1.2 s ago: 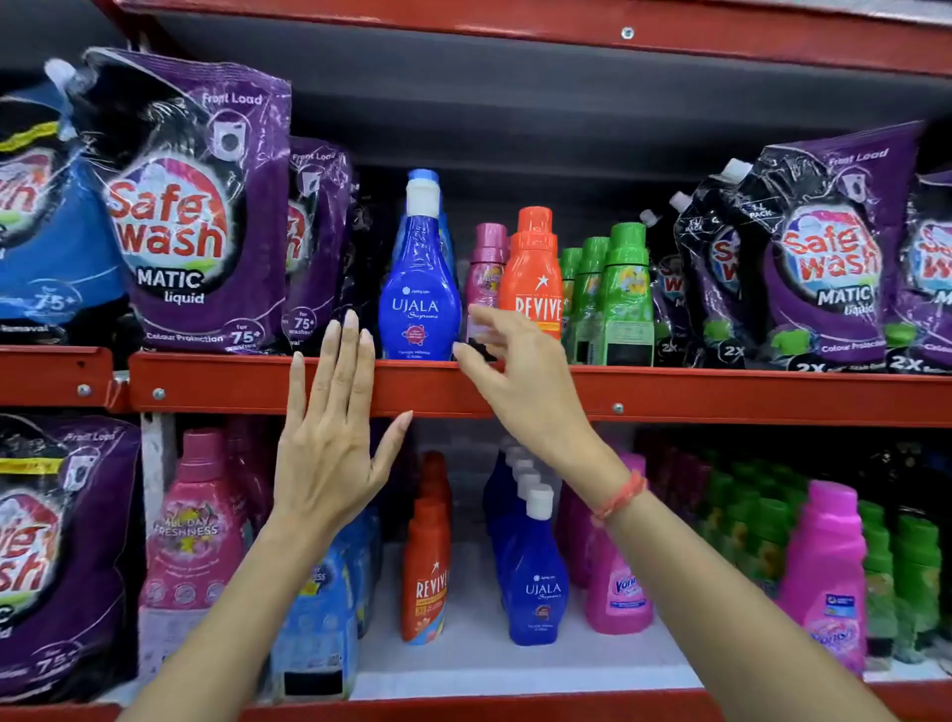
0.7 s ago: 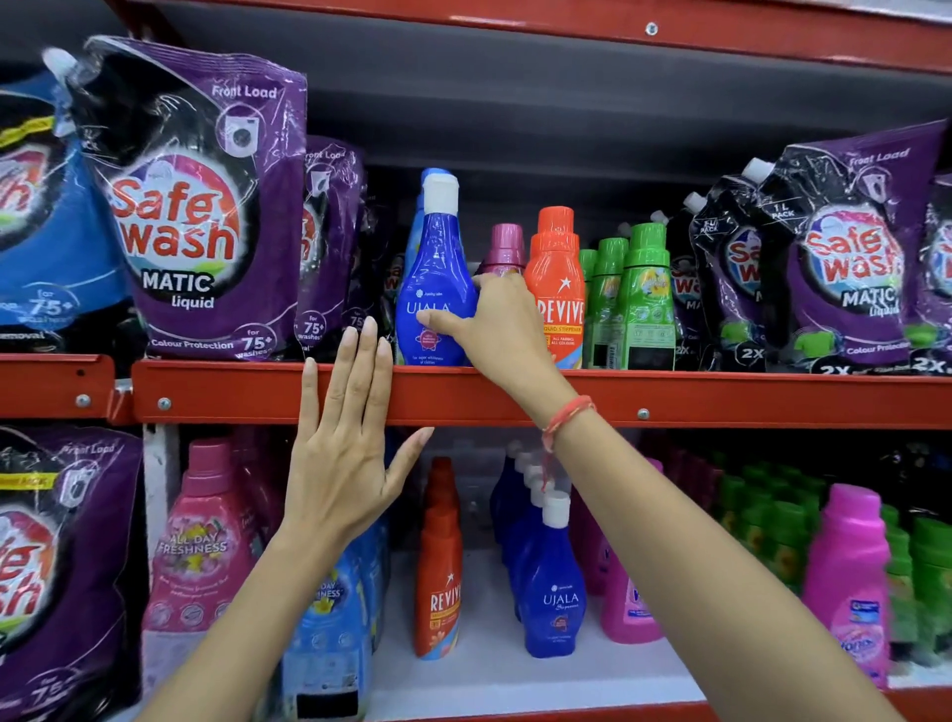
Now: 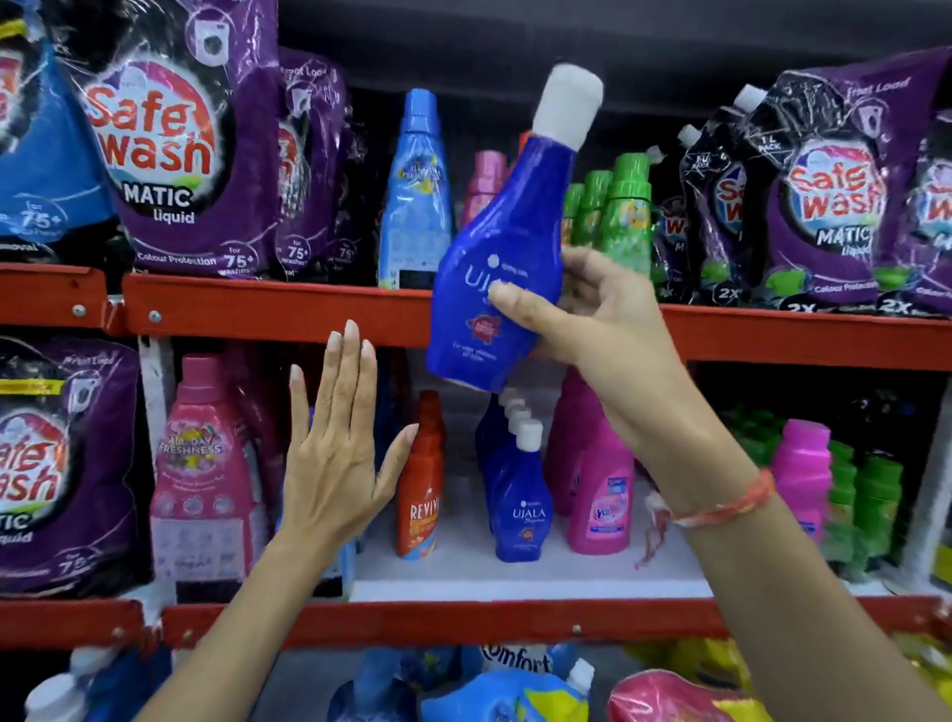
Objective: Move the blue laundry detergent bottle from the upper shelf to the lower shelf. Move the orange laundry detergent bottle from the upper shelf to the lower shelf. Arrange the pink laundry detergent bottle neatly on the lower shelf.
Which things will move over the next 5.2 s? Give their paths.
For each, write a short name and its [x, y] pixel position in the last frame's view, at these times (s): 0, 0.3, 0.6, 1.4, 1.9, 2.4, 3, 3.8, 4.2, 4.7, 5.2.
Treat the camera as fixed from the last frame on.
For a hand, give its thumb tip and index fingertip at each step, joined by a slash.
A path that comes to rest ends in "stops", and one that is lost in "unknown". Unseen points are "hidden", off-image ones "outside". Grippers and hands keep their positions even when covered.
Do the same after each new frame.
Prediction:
dark blue Ujala bottle with white cap: [507, 253] [532, 425] [539, 495] [543, 524] stops
orange Revive bottle: [527, 143] [527, 143] [527, 143] [527, 143] [527, 143] [532, 220] [563, 242] [437, 526] stops
pink Vanish bottle: [800, 484] [800, 484] [800, 484] [800, 484] [800, 484] [800, 484] [800, 484] [800, 484] [800, 484] [800, 484] [793, 510]
left hand: [408, 413]/[358, 344] [424, 509]/[387, 440] [420, 550]/[388, 482] [418, 566]/[383, 505] [418, 567]/[383, 505] [420, 566]/[383, 505] [446, 594]/[382, 510] [450, 604]/[379, 510] stops
right hand: [499, 295]/[519, 263] [531, 457]/[545, 416] [535, 523]/[555, 485] [540, 547]/[562, 513] [580, 354]/[574, 350] [501, 241]/[531, 246] [534, 273]/[556, 252] [414, 554]/[457, 519] [409, 557]/[448, 519] [634, 525]/[661, 503] [750, 525]/[833, 522]

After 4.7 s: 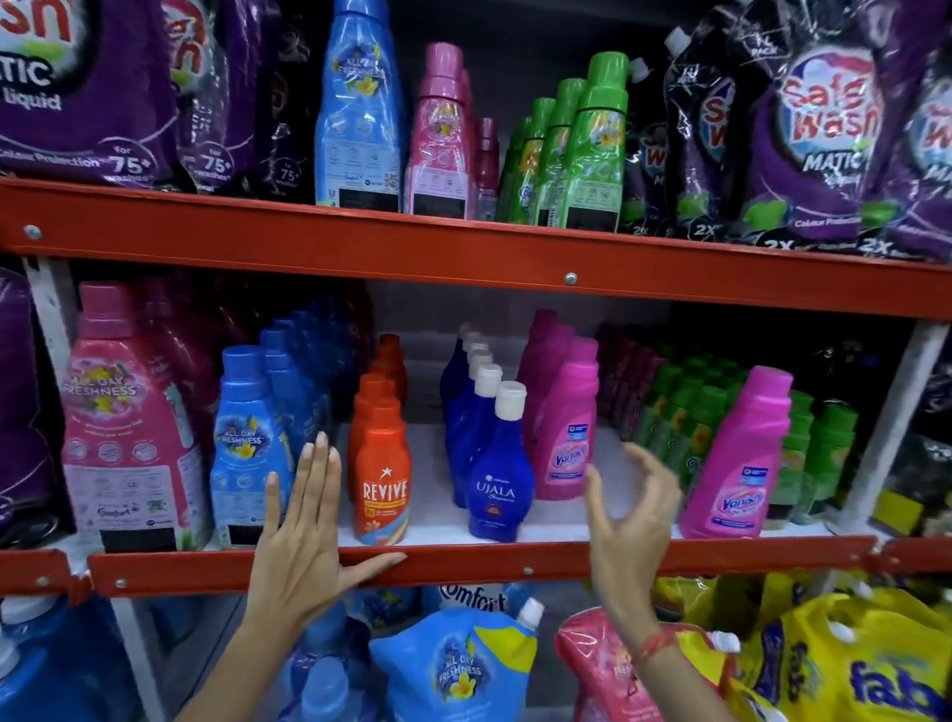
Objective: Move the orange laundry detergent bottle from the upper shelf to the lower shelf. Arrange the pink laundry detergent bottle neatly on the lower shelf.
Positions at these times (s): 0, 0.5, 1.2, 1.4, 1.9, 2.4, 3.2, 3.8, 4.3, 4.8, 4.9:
pink Vanish bottle: [742, 459] [744, 455] [619, 442] [611, 444] stops
left hand: [399, 550]/[329, 455] [399, 549]/[329, 455] [401, 550]/[330, 457] [400, 550]/[330, 456] [403, 549]/[332, 453] [326, 479]/[336, 457] [323, 472]/[361, 466] [441, 474]/[451, 457] [468, 453]/[471, 451] [465, 462]/[475, 455] [465, 462]/[474, 457]
right hand: [589, 471]/[618, 449] [705, 470]/[785, 467] [583, 455]/[653, 441] [577, 459]/[645, 443] [578, 438]/[618, 418] [416, 461]/[387, 476] [384, 453]/[370, 481] [533, 464]/[539, 443] [529, 454]/[500, 464] [533, 445]/[504, 463] [535, 445]/[501, 468]

